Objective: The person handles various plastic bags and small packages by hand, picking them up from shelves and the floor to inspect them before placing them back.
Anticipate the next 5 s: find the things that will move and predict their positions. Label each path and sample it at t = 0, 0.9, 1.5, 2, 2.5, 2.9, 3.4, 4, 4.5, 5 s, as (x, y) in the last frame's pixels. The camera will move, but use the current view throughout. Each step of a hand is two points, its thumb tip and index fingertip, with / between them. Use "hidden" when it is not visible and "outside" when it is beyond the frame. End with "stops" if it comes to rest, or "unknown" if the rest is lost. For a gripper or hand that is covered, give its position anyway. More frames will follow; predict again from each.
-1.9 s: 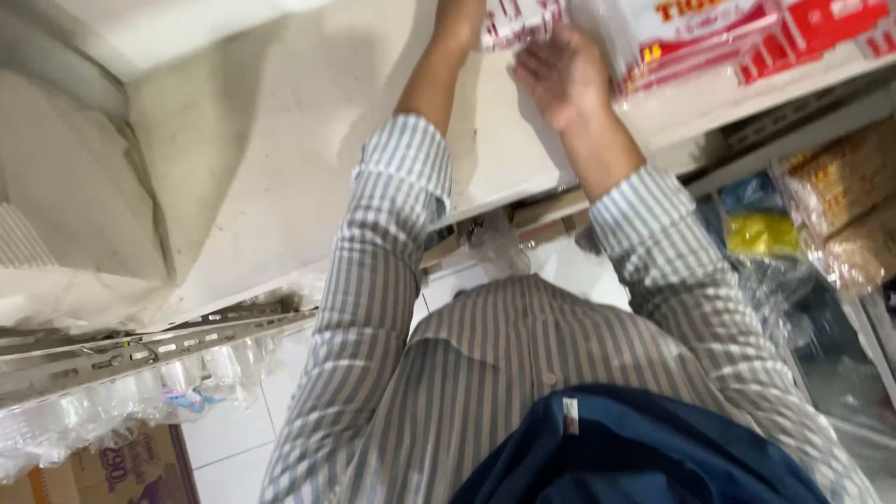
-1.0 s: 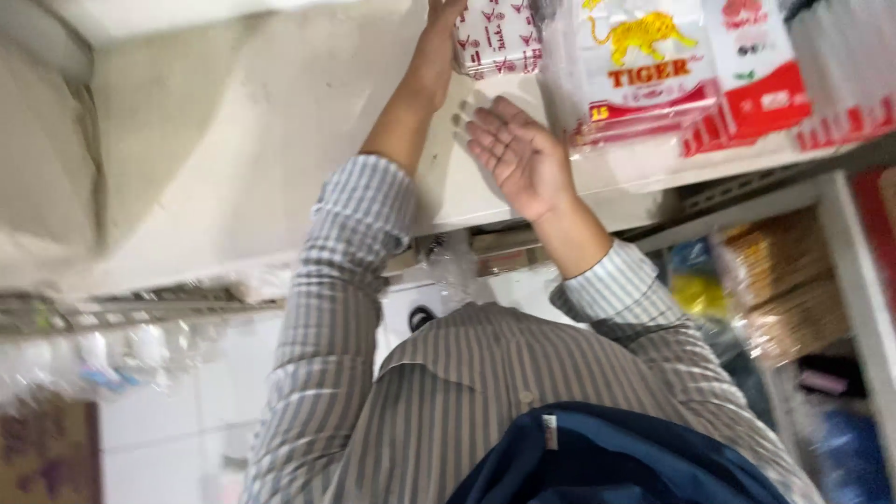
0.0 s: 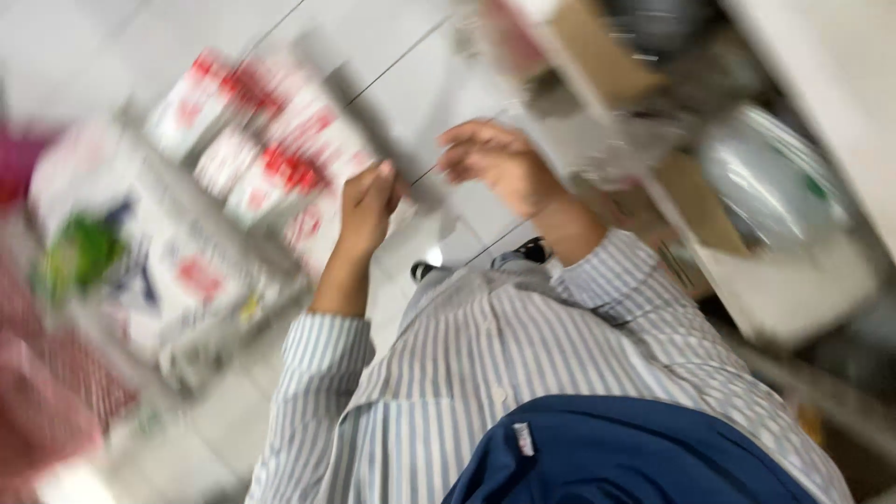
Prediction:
white plastic bag pack with red print: (227, 161) (227, 161) (131, 225) (156, 229) (144, 197) (191, 165) (241, 136) (382, 71) (608, 12) outside
left hand: (384, 167)/(395, 197) (189, 324)/(185, 319) (206, 316)/(206, 315) (203, 279)/(205, 274) (188, 221)/(194, 205) (195, 185)/(204, 166) (207, 142)/(245, 126) (306, 97)/(358, 67) outside outside
right hand: (476, 153)/(450, 140) (259, 247)/(258, 242) (214, 213)/(208, 204) (190, 226)/(187, 218) (164, 240)/(109, 210) (194, 143)/(190, 133) (250, 150)/(231, 161) (346, 163)/(335, 118) (524, 118)/(547, 79) (573, 36)/outside

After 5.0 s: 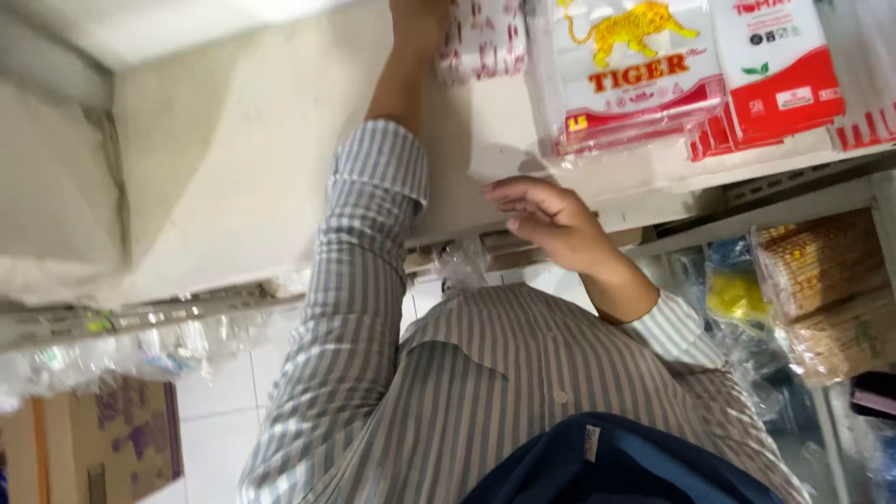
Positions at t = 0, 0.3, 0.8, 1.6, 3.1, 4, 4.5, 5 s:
white plastic bag pack with red print: (483, 35) (499, 30) (524, 32) hidden hidden hidden hidden hidden
left hand: outside outside (476, 13)/(501, 15) (380, 438)/(372, 395) outside outside outside outside
right hand: (512, 223)/(494, 196) (481, 166)/(473, 125) (506, 123)/(508, 88) (451, 415)/(428, 407) outside outside outside outside

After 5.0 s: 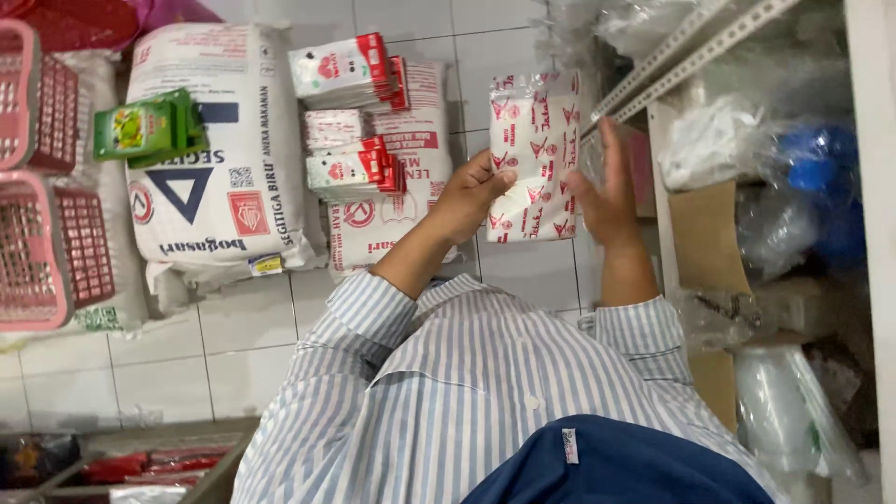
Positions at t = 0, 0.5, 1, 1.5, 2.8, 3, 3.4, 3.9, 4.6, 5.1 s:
white plastic bag pack with red print: (535, 157) (659, 157) (710, 237) outside outside outside outside stops
left hand: (513, 172)/(525, 155) (593, 137)/(687, 158) (735, 180)/(782, 190) outside outside outside outside (721, 203)/(747, 138) (245, 204)/(212, 177) (176, 254)/(160, 251)
right hand: (556, 190)/(581, 127) (551, 273)/(592, 207) (670, 317)/(773, 238) outside outside outside outside (748, 283)/(764, 268) (375, 205)/(371, 199) (260, 194)/(262, 192)

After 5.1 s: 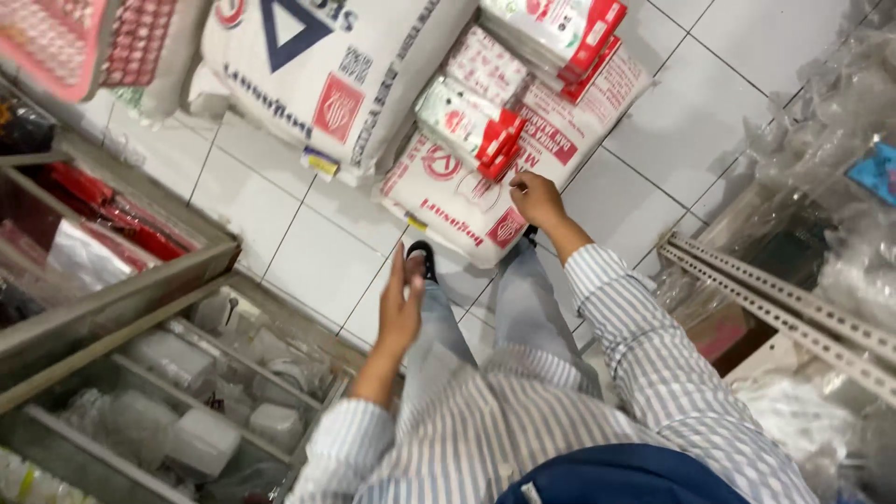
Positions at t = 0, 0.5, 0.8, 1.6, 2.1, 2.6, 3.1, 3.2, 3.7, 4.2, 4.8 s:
white plastic bag pack with red print: (486, 63) (486, 63) (507, 50) (546, 151) (667, 252) (761, 296) (796, 406) (785, 436) outside outside outside
left hand: (420, 273)/(397, 239) (407, 242)/(386, 222) (422, 239)/(406, 218) (532, 194)/(542, 172) (640, 332)/(665, 320) (725, 465)/(798, 375) outside outside outside outside outside
right hand: (515, 189)/(515, 180) (499, 65)/(515, 38) (523, 59)/(535, 43) (564, 215)/(575, 177) (697, 344)/(792, 313) (740, 446)/(751, 423) outside outside outside outside outside

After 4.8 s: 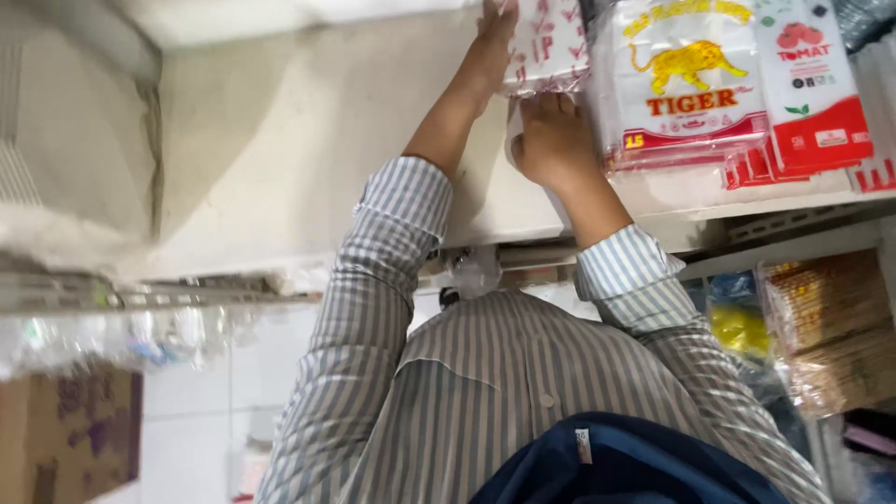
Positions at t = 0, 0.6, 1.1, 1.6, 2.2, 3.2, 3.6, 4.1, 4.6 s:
left hand: (509, 6)/outside (341, 321)/(323, 290) outside outside outside outside outside outside outside
right hand: (518, 142)/(527, 100) (416, 333)/(394, 324) (367, 459)/(340, 465) outside outside outside outside outside outside

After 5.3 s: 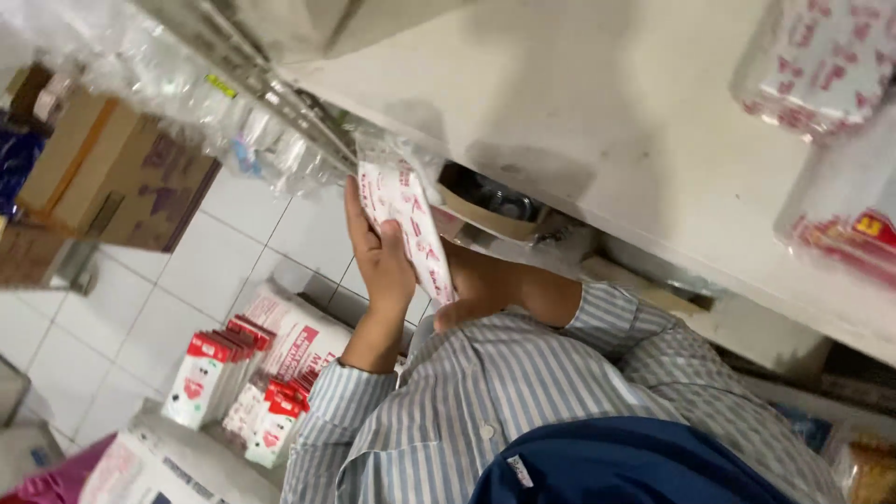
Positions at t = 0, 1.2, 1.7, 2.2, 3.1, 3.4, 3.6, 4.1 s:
white plastic bag pack with red print: (403, 224) outside outside hidden hidden hidden hidden hidden
left hand: (389, 221)/(360, 181) outside outside (537, 176)/(508, 120) outside outside outside outside
right hand: (432, 317)/(396, 232) (772, 64)/(808, 16) (781, 53)/(827, 8) (560, 202)/(547, 195) (309, 488)/(288, 493) (335, 502)/(322, 494) outside/(297, 493) (312, 503)/(266, 493)

